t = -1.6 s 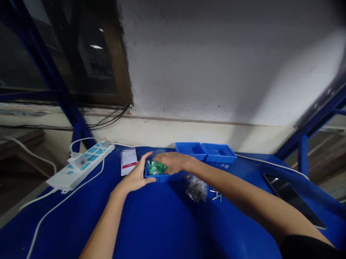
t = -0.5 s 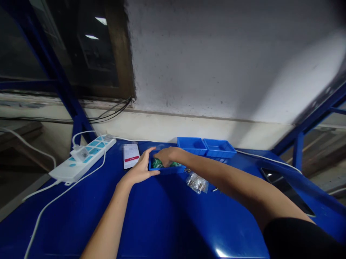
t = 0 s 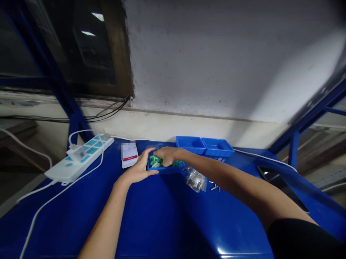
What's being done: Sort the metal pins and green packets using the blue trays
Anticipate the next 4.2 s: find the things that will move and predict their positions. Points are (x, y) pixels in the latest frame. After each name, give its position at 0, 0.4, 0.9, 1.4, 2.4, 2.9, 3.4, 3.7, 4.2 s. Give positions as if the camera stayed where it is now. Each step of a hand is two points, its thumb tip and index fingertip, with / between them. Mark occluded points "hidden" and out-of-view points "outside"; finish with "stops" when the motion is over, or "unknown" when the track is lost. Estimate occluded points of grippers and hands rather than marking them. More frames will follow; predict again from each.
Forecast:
blue plastic tray: (165, 163) (165, 163) (171, 162) (171, 162) (173, 161) (172, 161) (176, 162) (172, 162) (169, 161)
large bunch of green packets: (161, 161) (173, 139) (217, 151) (210, 171) stops
small bunch of green packets: hidden (172, 158) (172, 158) (172, 158) (172, 158) (168, 158) (164, 158) (169, 147) (223, 156)
left hand: (157, 171)/(155, 148) (158, 171)/(152, 146) (163, 170)/(158, 147) (164, 170)/(159, 147) (167, 170)/(161, 149) (168, 172)/(163, 150) (168, 172)/(162, 150) (166, 172)/(159, 149) (162, 169)/(159, 149)
right hand: (165, 166)/(158, 162) (169, 141)/(168, 133) (209, 151)/(210, 147) (203, 166)/(204, 156) (188, 156)/(191, 146) unknown

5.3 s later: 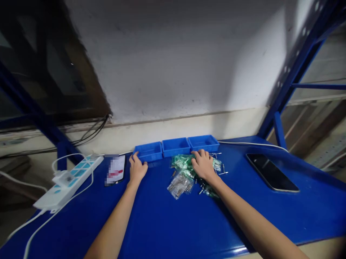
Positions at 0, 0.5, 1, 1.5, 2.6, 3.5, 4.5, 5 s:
small bunch of green packets: (212, 164) (204, 162) (204, 162) (204, 162) hidden hidden hidden hidden
left hand: (145, 161)/(138, 151) (145, 160)/(135, 149) (147, 158)/(142, 150) (169, 176)/(171, 169) (178, 180)/(176, 161) (175, 172)/(172, 161) (171, 171)/(168, 164) (171, 171)/(169, 165)
right hand: (194, 157)/(192, 152) (207, 149)/(208, 149) (210, 155)/(212, 154) (206, 156)/(209, 152) (189, 165)/(191, 158) (187, 165)/(188, 157) stops

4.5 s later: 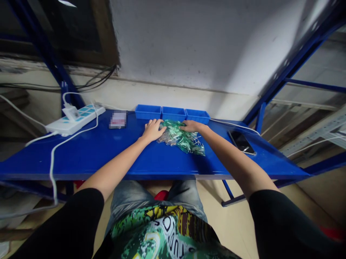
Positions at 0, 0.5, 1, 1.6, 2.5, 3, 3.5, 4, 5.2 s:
small clear packet: hidden hidden (163, 125) (163, 117) (170, 114) (170, 117) (172, 120) stops
left hand: (166, 127)/(164, 122) (166, 128)/(164, 124) (164, 127)/(165, 124) (162, 117)/(164, 114) (167, 116)/(168, 113) (163, 119)/(166, 118) (168, 123)/(170, 118) stops
right hand: (177, 128)/(181, 123) (178, 128)/(181, 123) (178, 126)/(181, 124) (165, 118)/(166, 118) (172, 111)/(174, 119) (175, 119)/(172, 116) (175, 120)/(174, 121) stops

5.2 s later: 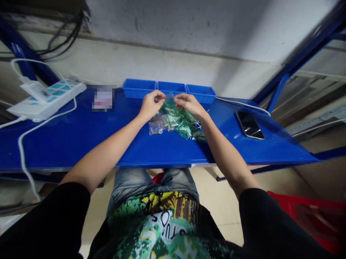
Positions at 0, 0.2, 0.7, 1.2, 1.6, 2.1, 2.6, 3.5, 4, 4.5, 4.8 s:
small clear packet: (170, 99) (169, 99) (173, 103) (168, 102) (168, 104) (170, 107) (168, 108) (172, 98) (173, 93) stops
left hand: (163, 101)/(165, 99) (163, 101)/(164, 99) (169, 106)/(172, 105) (167, 96)/(168, 104) (162, 104)/(165, 103) (165, 99)/(168, 107) (164, 104)/(170, 101) (145, 40)/(148, 23) (155, 107)/(157, 103) (152, 110)/(150, 99) (152, 110)/(150, 98)
right hand: (173, 100)/(173, 101) (173, 96)/(174, 103) (174, 100)/(174, 97) (171, 103)/(169, 102) (168, 98)/(168, 105) (174, 102)/(172, 102) (170, 98)/(167, 103) (175, 99)/(172, 99) (185, 97)/(182, 103) (180, 101)/(180, 104) (181, 101)/(181, 104)

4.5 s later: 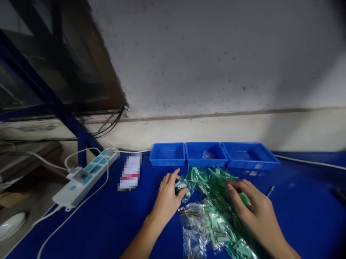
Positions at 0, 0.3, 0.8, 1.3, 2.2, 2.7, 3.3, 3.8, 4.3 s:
small green packet: (184, 188) (186, 190) (185, 186) (210, 200) (203, 187) (212, 193) (206, 228) (196, 221) (204, 142)
left hand: (186, 188)/(183, 171) (186, 189)/(183, 169) (183, 181)/(181, 169) (198, 201)/(210, 201) (196, 191)/(198, 191) (204, 207)/(210, 203) (185, 225)/(194, 227) (182, 212)/(189, 220) (189, 146)/(199, 142)
right hand: (231, 188)/(229, 187) (233, 188)/(232, 187) (240, 185)/(238, 184) (221, 200)/(217, 205) (222, 211)/(212, 195) (222, 205)/(218, 198) (219, 226)/(208, 229) (213, 232)/(197, 221) (210, 136)/(201, 154)

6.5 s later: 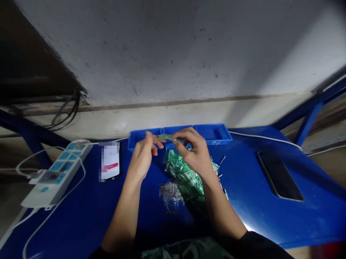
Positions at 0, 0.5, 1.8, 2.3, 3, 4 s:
small green packet: (167, 138) (166, 133) (168, 136) (169, 137) (149, 140) (149, 140)
small green packet: hidden hidden hidden hidden (173, 159) (172, 152)
left hand: (152, 131)/(165, 142) (158, 140)/(162, 135) (160, 140)/(163, 139) (161, 137)/(169, 141) (169, 161)/(176, 156) (167, 152)/(166, 157)
right hand: (178, 140)/(172, 138) (174, 135)/(169, 139) (179, 133)/(170, 140) (181, 142)/(171, 134) (194, 133)/(188, 128) (173, 139)/(173, 143)

